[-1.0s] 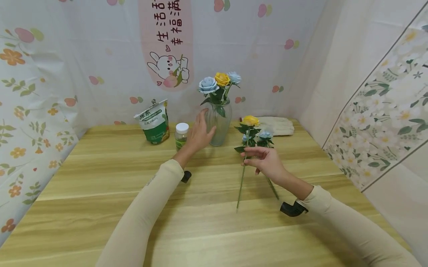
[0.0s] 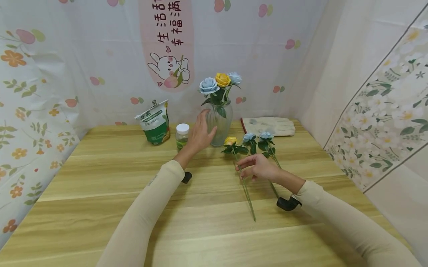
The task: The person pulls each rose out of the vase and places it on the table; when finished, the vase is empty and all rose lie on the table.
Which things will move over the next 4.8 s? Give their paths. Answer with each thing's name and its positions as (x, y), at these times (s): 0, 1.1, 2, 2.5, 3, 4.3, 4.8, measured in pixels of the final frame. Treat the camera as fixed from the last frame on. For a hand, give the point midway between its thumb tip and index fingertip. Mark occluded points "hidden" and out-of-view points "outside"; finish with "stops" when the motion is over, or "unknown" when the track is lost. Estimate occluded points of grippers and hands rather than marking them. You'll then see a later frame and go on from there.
light blue rose: (228, 91) (228, 91) (228, 91) (227, 90) (230, 90) (239, 92) (241, 92)
right hand: (241, 170) (242, 146) (230, 95) (232, 94) (232, 93) (244, 86) (243, 85)

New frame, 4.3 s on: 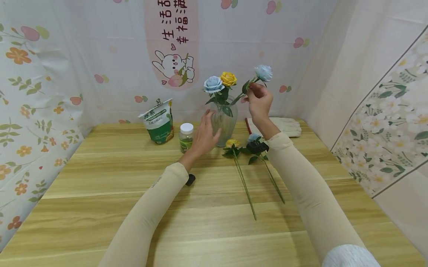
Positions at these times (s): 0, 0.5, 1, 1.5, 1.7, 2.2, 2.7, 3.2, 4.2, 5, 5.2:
light blue rose: (245, 91) (247, 91) (249, 91) (253, 90) (253, 90) (252, 91) (252, 92) (259, 90) (280, 81) (275, 95) (266, 106)
right hand: (250, 86) (250, 85) (254, 88) (256, 88) (253, 89) (252, 89) (247, 92) (251, 90) (277, 79) (270, 97) (263, 109)

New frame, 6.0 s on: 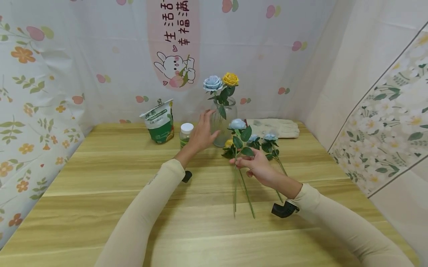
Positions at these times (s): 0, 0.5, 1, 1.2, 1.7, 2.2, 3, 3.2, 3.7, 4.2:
light blue rose: (236, 154) (226, 167) (222, 172) (219, 171) (220, 171) (225, 172) stops
right hand: (242, 153) (229, 169) (226, 169) (222, 169) (227, 165) (232, 166) (230, 173) (228, 171) (229, 168) (237, 136)

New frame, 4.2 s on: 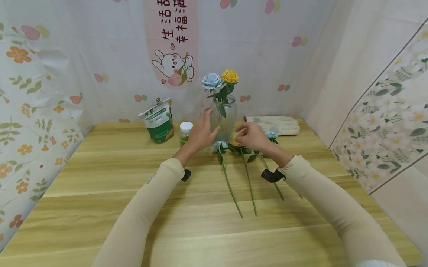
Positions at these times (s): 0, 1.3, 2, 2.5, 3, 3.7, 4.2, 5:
yellow rose: (225, 93) (226, 94) (226, 93) (231, 89) (238, 84) (241, 88) (246, 87) (260, 86)
right hand: (237, 135) (228, 98) (228, 98) (234, 93) (239, 85) (241, 88) (247, 85) (266, 79)

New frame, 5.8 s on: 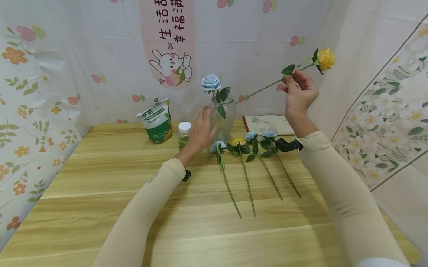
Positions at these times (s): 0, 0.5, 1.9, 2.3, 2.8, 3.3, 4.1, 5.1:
yellow rose: (285, 79) (289, 86) (296, 137) (300, 145) (296, 154) (295, 158) hidden (295, 158)
right hand: (293, 70) (294, 81) (298, 134) (301, 143) (298, 150) (296, 152) (259, 136) (211, 109)

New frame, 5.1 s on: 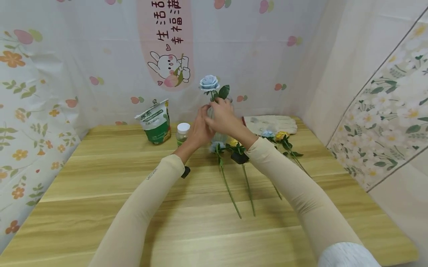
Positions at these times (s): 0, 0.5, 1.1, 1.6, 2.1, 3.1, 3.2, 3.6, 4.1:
light blue rose: (213, 99) (215, 100) (221, 98) (234, 94) (237, 91) (243, 89) stops
right hand: (209, 110) (211, 106) (219, 99) (231, 93) (237, 89) (242, 86) (242, 87) (241, 88) (238, 89)

